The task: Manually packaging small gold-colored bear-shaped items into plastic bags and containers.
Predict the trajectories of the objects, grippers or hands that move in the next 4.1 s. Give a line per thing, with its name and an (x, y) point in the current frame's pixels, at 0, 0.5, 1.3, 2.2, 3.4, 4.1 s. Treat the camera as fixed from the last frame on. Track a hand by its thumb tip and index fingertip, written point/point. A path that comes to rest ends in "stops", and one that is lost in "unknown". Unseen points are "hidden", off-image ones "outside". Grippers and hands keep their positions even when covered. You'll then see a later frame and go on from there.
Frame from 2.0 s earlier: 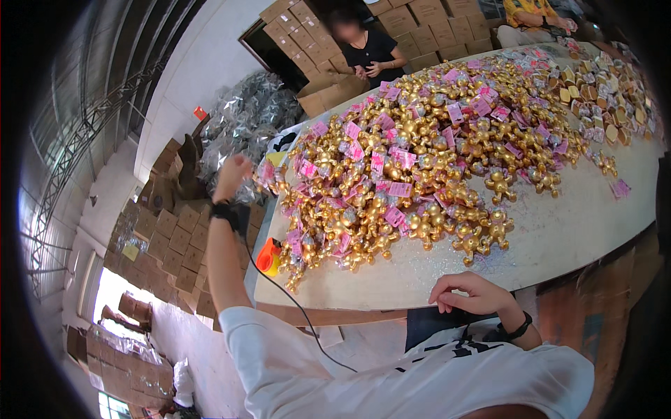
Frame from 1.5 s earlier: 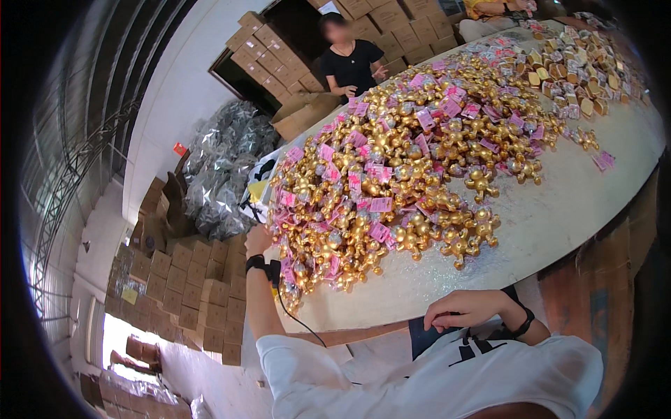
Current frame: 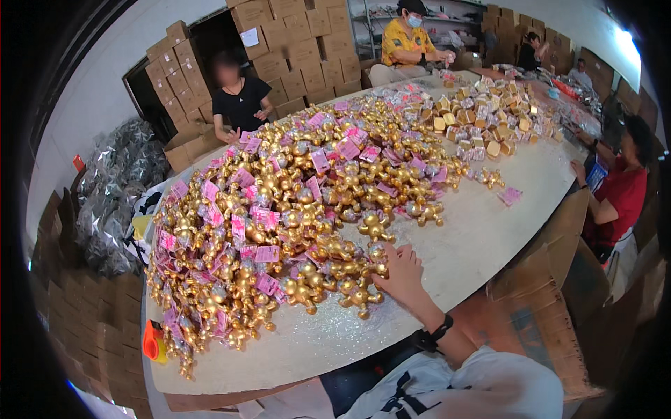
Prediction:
bunch of gold bears with pink tags: (379, 267) (367, 345) (368, 357) (334, 373) (321, 351) (320, 338)
gold bear with pink tag: (360, 294) (360, 294) (360, 294) (355, 287) (341, 342) (342, 349)
left hand: (214, 395)/(197, 383) (329, 356)/(343, 328) (307, 369)/(302, 366) (293, 389)/(300, 388) (356, 351)/(311, 331) (283, 357)/(260, 347)
right hand: (375, 278)/(390, 243) (365, 365)/(354, 324) (375, 375)/(355, 340) (358, 299)/(361, 276) (347, 344)/(352, 326) (352, 348)/(349, 331)

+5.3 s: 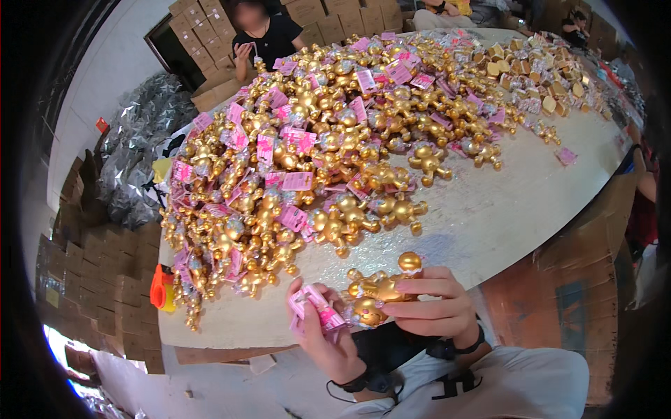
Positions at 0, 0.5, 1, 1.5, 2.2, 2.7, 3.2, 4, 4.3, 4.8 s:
bunch of gold bears with pink tags: (366, 306) (357, 309) (343, 328) (332, 324) (354, 304) (345, 291) (349, 296) (341, 297) (331, 301) (342, 321)
gold bear with pink tag: (388, 287) (372, 296) hidden hidden hidden hidden hidden hidden hidden hidden
gold bear with pink tag: (392, 177) (392, 177) (392, 177) (385, 167) (442, 207) (406, 359) (409, 344) hidden hidden hidden
gold bear with pink tag: (403, 212) (403, 212) (403, 212) (403, 212) (403, 212) (403, 212) (403, 212) (407, 203) (390, 162) (406, 347)
left hand: (302, 305)/(297, 281) (279, 331)/(265, 300) (294, 349)/(272, 324) (303, 349)/(302, 323) (383, 316)/(331, 273) (376, 317)/(367, 276) (365, 305)/(368, 285) (391, 329)/(386, 303) (374, 330)/(357, 290) (393, 389)/(394, 309)
right hand: (401, 316)/(408, 323) (399, 327)/(390, 332) (426, 199)/(414, 189) (401, 180)/(398, 158) (442, 220)/(415, 205) (407, 336)/(409, 324) (411, 341)/(383, 340) (380, 167)/(369, 166) (426, 132)/(429, 112) (400, 344)/(378, 347)

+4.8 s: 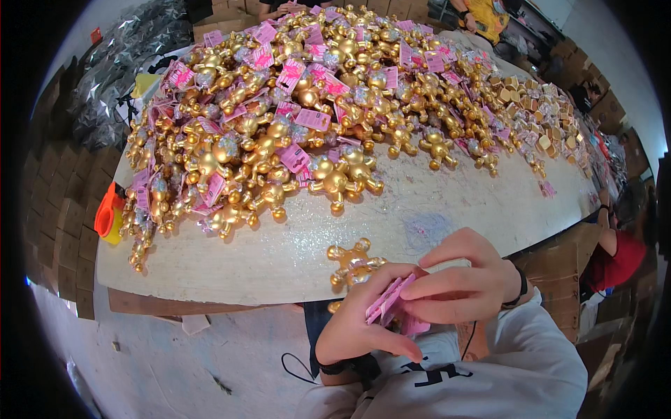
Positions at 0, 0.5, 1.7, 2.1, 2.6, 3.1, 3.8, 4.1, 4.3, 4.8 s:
bunch of gold bears with pink tags: (362, 278) (367, 273) (370, 289) (364, 269) (388, 289) (384, 293) (387, 307) (403, 308) stops
gold bear: (437, 149) (437, 149) (437, 149) (437, 149) (441, 143) (484, 196) (521, 162) (535, 163) stops
gold bear with pink tag: (484, 160) (484, 160) (484, 160) (484, 160) (484, 160) (484, 160) (484, 160) (483, 153) (489, 154) (488, 183)
left hand: (420, 360)/(422, 270) (421, 319)/(418, 251) (362, 264)/(382, 246) (410, 315)/(391, 250) (391, 272)/(396, 245) (407, 294)/(405, 261) (391, 283)/(402, 282) (392, 276)/(400, 265) (389, 293)/(392, 281) (367, 275)/(374, 265)
right hand: (428, 308)/(414, 308) (427, 293)/(417, 276) (401, 262)/(398, 253) (395, 306)/(384, 289) (436, 153)/(445, 128) (495, 189)/(464, 134) (515, 166)/(531, 137) (463, 158)/(466, 132) (457, 156)/(462, 130) (474, 181)/(475, 163)

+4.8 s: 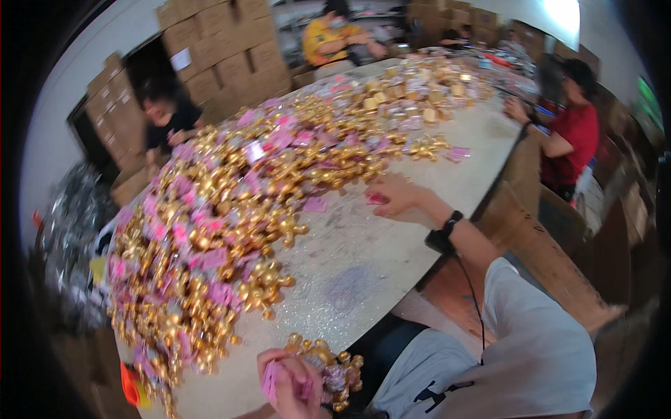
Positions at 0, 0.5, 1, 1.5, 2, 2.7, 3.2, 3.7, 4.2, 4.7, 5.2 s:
bunch of gold bears with pink tags: (325, 375) (354, 368) (319, 371) (308, 385) (318, 377) (317, 358) (387, 379) (329, 389) (328, 376) (322, 374) (320, 375)
gold bear with pink tag: (393, 199) (388, 270) (373, 358) (347, 354) (322, 348) hidden hidden hidden hidden hidden hidden
gold bear with pink tag: (269, 277) (269, 277) (269, 277) (269, 277) (269, 277) (264, 286) (419, 389) hidden hidden hidden (346, 334)
left hand: (275, 367)/(285, 354) (295, 389)/(309, 335) (292, 388)/(299, 337) (332, 382)/(307, 346) (322, 368)/(297, 366) (324, 389)/(311, 390) (348, 391)/(333, 383) (404, 395)/(364, 363) (378, 358)/(364, 332) (369, 354)/(347, 341) (374, 364)/(348, 354)
right hand: (378, 208)/(368, 193) (367, 256)/(360, 251) (348, 328)/(340, 355) (341, 367)/(303, 379) (293, 249)/(293, 258) (240, 251)/(221, 245) (401, 355)/(393, 357) (392, 376)/(367, 384) (381, 352)/(356, 356) (366, 353)/(355, 357) (371, 371)/(364, 367)

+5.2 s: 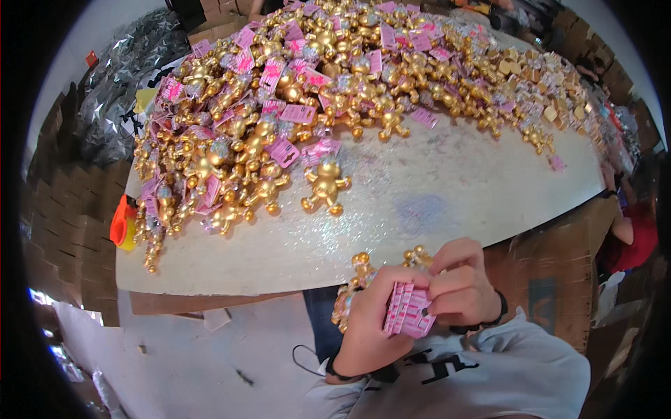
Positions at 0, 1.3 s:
bunch of gold bears with pink tags: (369, 291) (404, 307)
gold bear with pink tag: (416, 259) (415, 305)
left hand: (430, 306)/(419, 282) (345, 279)/(375, 307)
right hand: (422, 312)/(428, 305) (422, 284)/(418, 269)

